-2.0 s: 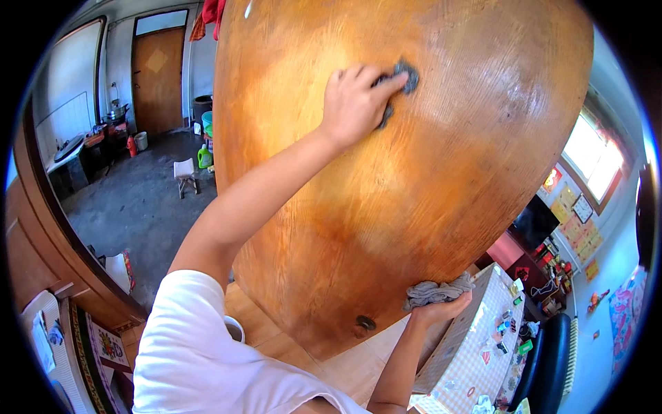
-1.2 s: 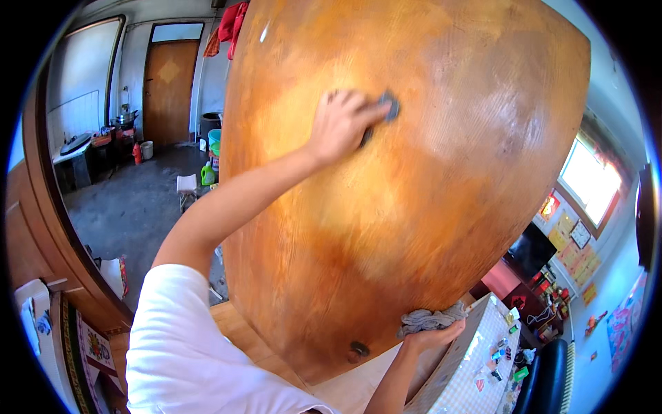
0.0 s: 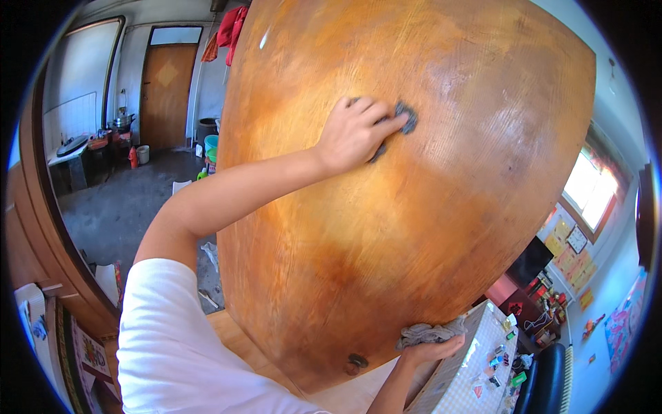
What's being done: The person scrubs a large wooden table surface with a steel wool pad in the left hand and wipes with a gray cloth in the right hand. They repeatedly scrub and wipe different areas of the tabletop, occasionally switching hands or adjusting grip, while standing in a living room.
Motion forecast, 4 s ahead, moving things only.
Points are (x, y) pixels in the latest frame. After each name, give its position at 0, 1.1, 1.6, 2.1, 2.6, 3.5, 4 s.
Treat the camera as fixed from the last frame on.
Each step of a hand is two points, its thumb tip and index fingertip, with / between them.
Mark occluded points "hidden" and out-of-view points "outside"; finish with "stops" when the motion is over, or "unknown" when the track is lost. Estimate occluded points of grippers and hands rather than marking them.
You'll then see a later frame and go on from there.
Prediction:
dark steel wool pad: (395, 124) (427, 79) (445, 103) (458, 85) (483, 53) (521, 32) outside
left hand: (389, 113)/(406, 107) (422, 74)/(428, 71) (431, 97)/(441, 99) (445, 78)/(456, 81) (467, 53)/(485, 52) (500, 36)/(511, 28) outside

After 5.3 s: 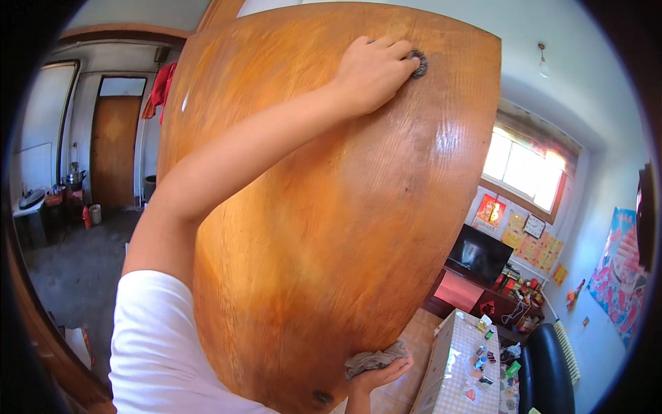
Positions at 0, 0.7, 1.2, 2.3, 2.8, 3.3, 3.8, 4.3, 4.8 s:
dark steel wool pad: (412, 64) (394, 30) (430, 78) (388, 225) (365, 263) (373, 236) (377, 253) (385, 214) (387, 223)
gray cloth: (374, 360) (368, 356) (370, 355) (371, 348) stops
left hand: (402, 62)/(410, 60) (383, 41)/(390, 34) (412, 93)/(421, 79) (382, 226)/(404, 214) (360, 265)/(382, 255) (364, 249)/(380, 241) (372, 254)/(381, 248) (376, 229)/(381, 226) (377, 232)/(379, 228)
right hand: (404, 361)/(404, 350) (397, 354)/(396, 345) (395, 353)/(398, 346) (387, 342)/(397, 337) (360, 345)/(393, 341) (357, 348)/(388, 340) stops

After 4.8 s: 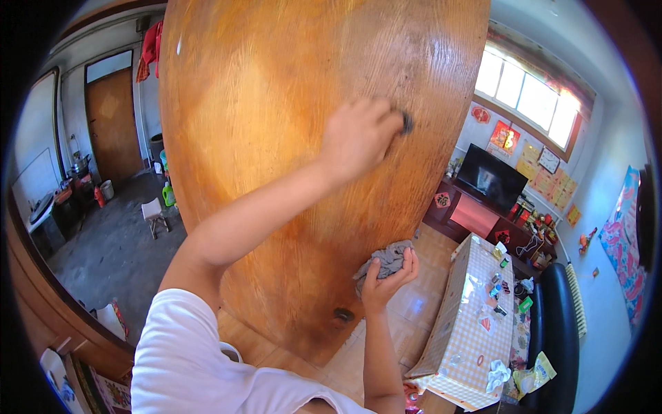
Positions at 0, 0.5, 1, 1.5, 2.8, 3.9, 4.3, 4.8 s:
dark steel wool pad: (399, 124) (392, 178) (415, 140) (416, 181) (392, 158) (280, 268) (263, 274) (260, 293)
gray cloth: (386, 261) (385, 261) (381, 262) (382, 259) (382, 259) (441, 83) (379, 151) (426, 3)
left hand: (390, 133)/(392, 130) (384, 186)/(400, 173) (398, 166)/(416, 138) (406, 184)/(420, 178) (385, 171)/(398, 165) (286, 256)/(289, 254) (262, 261)/(266, 261) (260, 278)/(263, 279)
right hand: (377, 261)/(408, 249) (376, 261)/(406, 249) (372, 261)/(403, 249) (373, 260)/(404, 247) (370, 262)/(395, 249) (444, 55)/(438, 32) (385, 162)/(369, 132) outside

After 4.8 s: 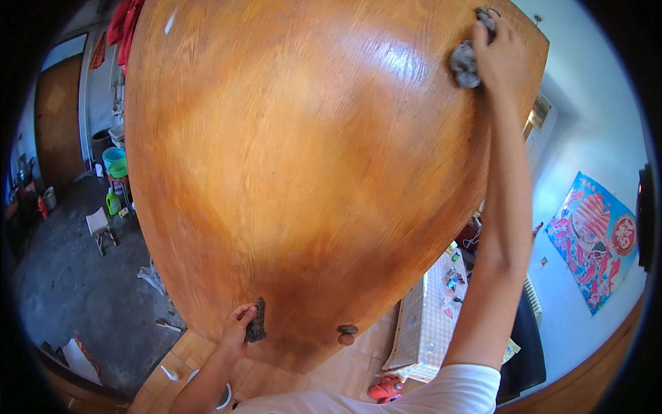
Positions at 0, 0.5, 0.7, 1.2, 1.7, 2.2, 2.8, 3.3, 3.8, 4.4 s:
dark steel wool pad: (255, 321) (245, 325) (243, 329) (238, 328) (262, 306) (249, 228) (404, 70) (401, 22) (412, 13) (397, 60)
gray cloth: (474, 52) (425, 117) (478, 38) (429, 116) (332, 53) (467, 83) (453, 139) stops
left hand: (253, 306)/(256, 305) (242, 310)/(246, 309) (237, 315)/(242, 314) (234, 312)/(238, 313) (251, 292)/(258, 290) (266, 219)/(263, 191) (406, 74)/(416, 67) (393, 26)/(400, 25) (411, 16)/(413, 16) (407, 45)/(401, 41)
right hand: (488, 36)/(491, 19) (437, 110)/(425, 86) (484, 22)/(482, 8) (446, 104)/(431, 78) (349, 24)/(326, 4) (480, 70)/(472, 40) (463, 140)/(459, 110) (458, 138)/(457, 108) stops

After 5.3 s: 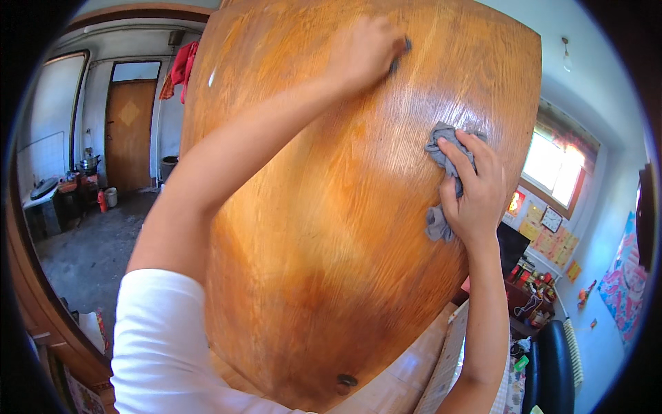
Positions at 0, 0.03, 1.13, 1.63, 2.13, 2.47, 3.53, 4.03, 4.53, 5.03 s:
dark steel wool pad: (398, 51) (388, 30) (398, 107) (412, 131) (414, 55) (419, 38) (393, 44) (372, 120) (383, 92) (388, 60)
left hand: (399, 55)/(400, 55) (393, 37)/(394, 37) (395, 109)/(402, 103) (415, 134)/(422, 130) (391, 56)/(410, 46) (407, 47)/(420, 32) (380, 50)/(395, 44) (372, 119)/(383, 111) (382, 100)/(390, 92) (384, 75)/(392, 67)

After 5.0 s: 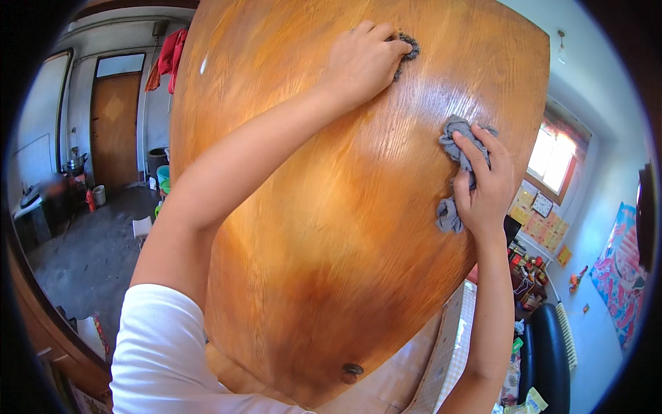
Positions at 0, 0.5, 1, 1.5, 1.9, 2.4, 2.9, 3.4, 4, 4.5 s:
dark steel wool pad: (403, 51) (414, 95) (417, 116) (405, 92) (403, 130) (400, 63) (396, 61) (389, 56) (415, 65) (449, 29)
left hand: (399, 65)/(407, 58) (406, 107)/(417, 100) (414, 117)/(422, 111) (396, 100)/(405, 91) (384, 131)/(418, 113) (389, 72)/(406, 64) (386, 77)/(405, 66) (382, 73)/(399, 62) (404, 73)/(424, 66) (432, 25)/(448, 21)

